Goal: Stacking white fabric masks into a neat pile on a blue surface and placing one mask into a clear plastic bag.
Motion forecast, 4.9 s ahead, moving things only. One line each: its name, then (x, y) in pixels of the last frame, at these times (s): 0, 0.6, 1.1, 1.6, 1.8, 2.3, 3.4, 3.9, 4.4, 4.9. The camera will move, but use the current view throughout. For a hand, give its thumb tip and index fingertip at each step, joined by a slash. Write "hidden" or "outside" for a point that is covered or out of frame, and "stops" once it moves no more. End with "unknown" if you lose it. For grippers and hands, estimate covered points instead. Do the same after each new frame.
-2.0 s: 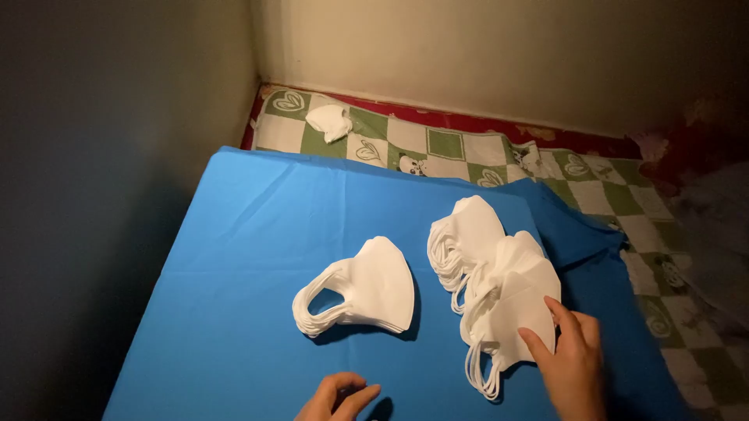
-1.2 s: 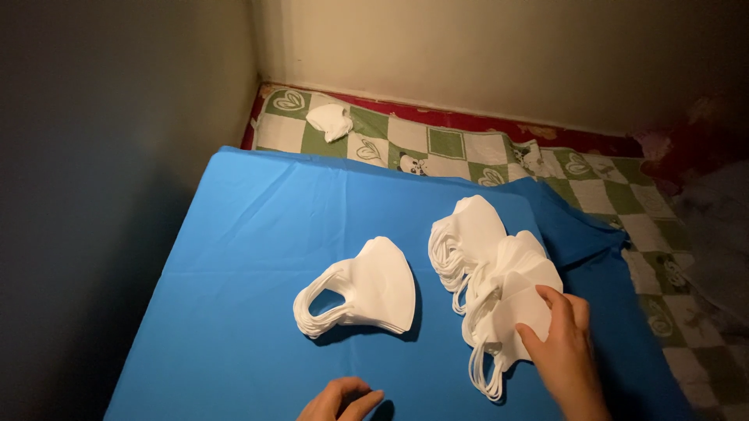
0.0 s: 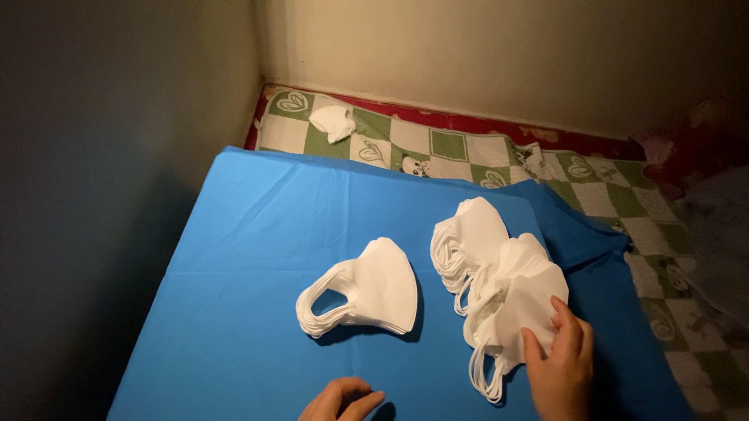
white fabric mask: (522, 320) (476, 392) (398, 314) (376, 289) (373, 288) (370, 289) (375, 288) (375, 288) (375, 288) hidden
white fabric mask: hidden (523, 330) (523, 330) (523, 330) (523, 330) (523, 330) (516, 327) (519, 340) (449, 352) (379, 284)
left hand: (385, 396)/(372, 390) outside/(422, 346) (351, 302)/(346, 305) (319, 293)/(327, 278) (317, 298)/(321, 274) (314, 296)/(318, 275) (396, 395)/(384, 387) (388, 392)/(387, 393) (399, 393)/(390, 323) (327, 284)/(334, 266)
right hand: (526, 333)/(556, 299) (536, 403)/(521, 363) (438, 322)/(452, 273) (413, 280)/(405, 263) (406, 283)/(398, 264) (413, 290)/(394, 268) (529, 339)/(553, 315) (550, 344)/(558, 338) (494, 362)/(502, 325) (421, 294)/(421, 261)

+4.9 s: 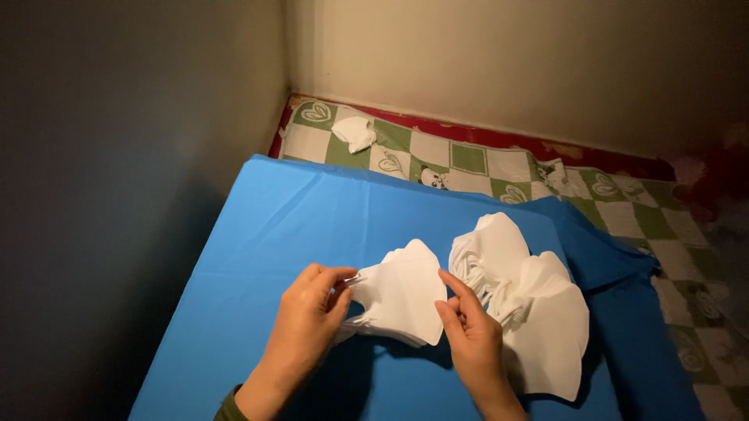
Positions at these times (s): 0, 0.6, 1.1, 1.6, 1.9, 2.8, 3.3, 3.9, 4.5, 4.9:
stack of white fabric masks: (382, 308) (382, 308) (382, 308) (382, 308) (382, 308) (382, 308) (382, 308) (388, 310) (368, 420) (375, 397)
white fabric mask: (547, 345) (547, 345) (547, 345) (542, 345) (537, 350) (425, 308) (392, 292) hidden hidden hidden
left hand: (347, 292)/(354, 274) (341, 302)/(342, 276) (344, 303)/(338, 272) (394, 398)/(379, 386) (397, 398)/(388, 392) (360, 300)/(365, 277) (344, 290)/(350, 271) (399, 288)/(374, 276) (377, 376)/(392, 341) (382, 370)/(395, 332)
right hand: (440, 307)/(442, 274) (428, 308)/(421, 284) (432, 315)/(426, 284) (555, 361)/(584, 333) (551, 364)/(577, 344) (468, 320)/(477, 280) (430, 305)/(435, 267) (406, 314)/(430, 269) outside/(438, 331) (407, 402)/(433, 334)

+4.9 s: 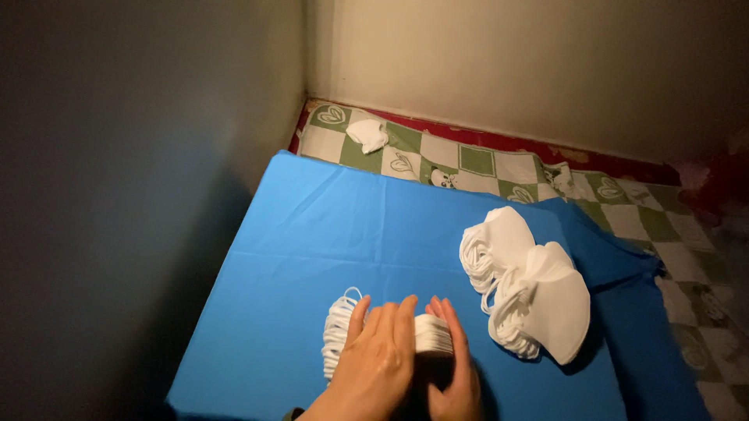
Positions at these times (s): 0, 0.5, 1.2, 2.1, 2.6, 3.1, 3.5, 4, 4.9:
stack of white fabric masks: (400, 337) (407, 336) (406, 331) (420, 325) (420, 325) (420, 325) (420, 325) (420, 325) (412, 331)
clear plastic bag: hidden hidden hidden hidden hidden hidden (696, 403) (565, 325) (360, 221)
left hand: (400, 332)/(412, 300) (405, 338)/(421, 323) (357, 340)/(365, 325) (334, 341)/(335, 317) (325, 348)/(325, 324) (327, 346)/(330, 324) (321, 344)/(327, 324) (370, 328)/(380, 297) (362, 269)/(372, 246)
right hand: (422, 362)/(446, 304) (435, 358)/(449, 303) (433, 332)/(449, 291) unknown

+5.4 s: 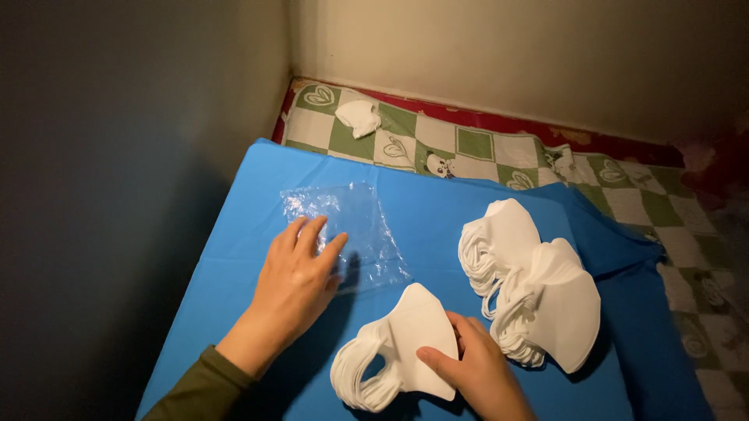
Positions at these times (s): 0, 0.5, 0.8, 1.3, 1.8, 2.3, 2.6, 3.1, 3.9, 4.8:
stack of white fabric masks: (404, 345) (392, 346) (379, 334) (378, 313) (372, 311) (366, 304) (370, 298) (366, 294) (344, 279) (336, 263)
clear plastic bag: (345, 236) (355, 245) (364, 242) (368, 237) (364, 242) (362, 239) (361, 240) (348, 243) (339, 281) (335, 271)
left hand: (330, 280)/(342, 236) (331, 276)/(340, 274) (353, 275)/(356, 265) (352, 284)/(334, 234) (360, 291)/(358, 273) (346, 271)/(343, 296) (345, 294)/(355, 284) (346, 302)/(358, 288) (356, 372)/(371, 352) (310, 277)/(311, 243)
right hand: (424, 348)/(439, 316) (416, 340)/(424, 290) (402, 317)/(383, 292) (404, 295)/(397, 268) (380, 355)/(392, 272) (406, 316)/(381, 271) (420, 318)/(390, 264) (402, 299)/(361, 266) (364, 297)/(327, 252) (368, 293)/(348, 271)

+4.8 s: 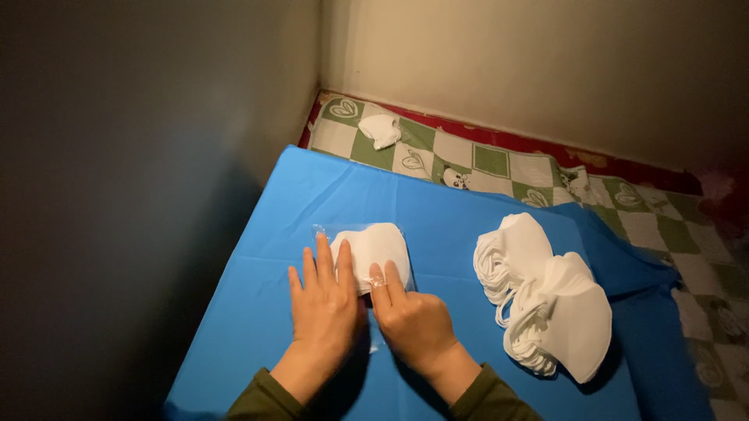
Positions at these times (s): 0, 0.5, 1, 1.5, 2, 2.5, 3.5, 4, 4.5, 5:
stack of white fabric masks: (367, 260) (369, 262) (374, 271) (373, 269) (371, 268) (370, 270) (383, 289) (391, 299) (412, 299) (414, 308)
clear plastic bag: (364, 269) (365, 273) (370, 280) (371, 278) (367, 277) (370, 280) (378, 297) (390, 308) (408, 310) (412, 314)
left hand: (340, 273)/(343, 242) (332, 286)/(340, 258) (348, 323)/(333, 260) (334, 308)/(340, 281) (338, 304)/(336, 280) (346, 318)/(348, 291) (358, 347)/(354, 292) (357, 348)/(358, 292) (367, 311)/(381, 283) (380, 354)/(394, 335)
right hand: (393, 291)/(376, 270) (394, 308)/(377, 282) (410, 320)/(386, 291) (368, 324)/(361, 287) (354, 316)/(349, 276) (385, 345)/(352, 311) (394, 361)/(401, 304) (365, 412)/(360, 379) (389, 408)/(377, 383) (450, 401)/(437, 379)

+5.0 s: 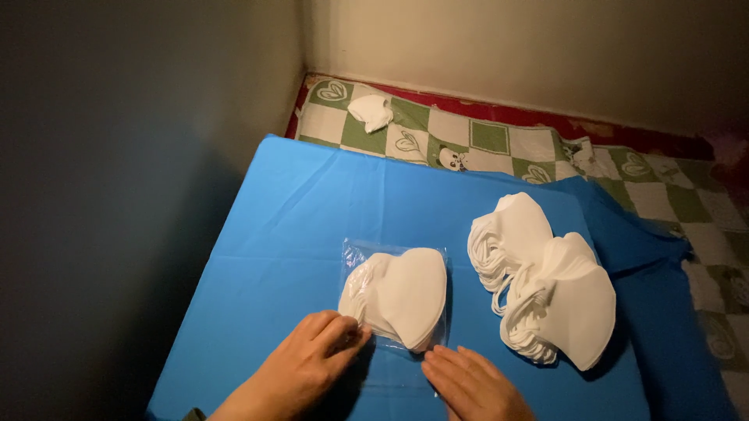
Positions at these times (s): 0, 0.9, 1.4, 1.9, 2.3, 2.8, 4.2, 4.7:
stack of white fabric masks: (396, 297) (392, 296) (396, 324) outside outside hidden hidden hidden
clear plastic bag: (393, 304) (390, 297) (393, 326) outside outside hidden hidden hidden
left hand: (359, 347)/(372, 328) (357, 323)/(335, 272) (370, 361)/(374, 322) outside outside/(435, 417) (334, 386)/(346, 371) (326, 356)/(333, 335) (330, 355)/(336, 332)
right hand: (437, 391)/(422, 368) (432, 326)/(434, 338) (449, 356)/(456, 340) outside outside outside (579, 320)/(614, 297) (583, 321)/(603, 314)

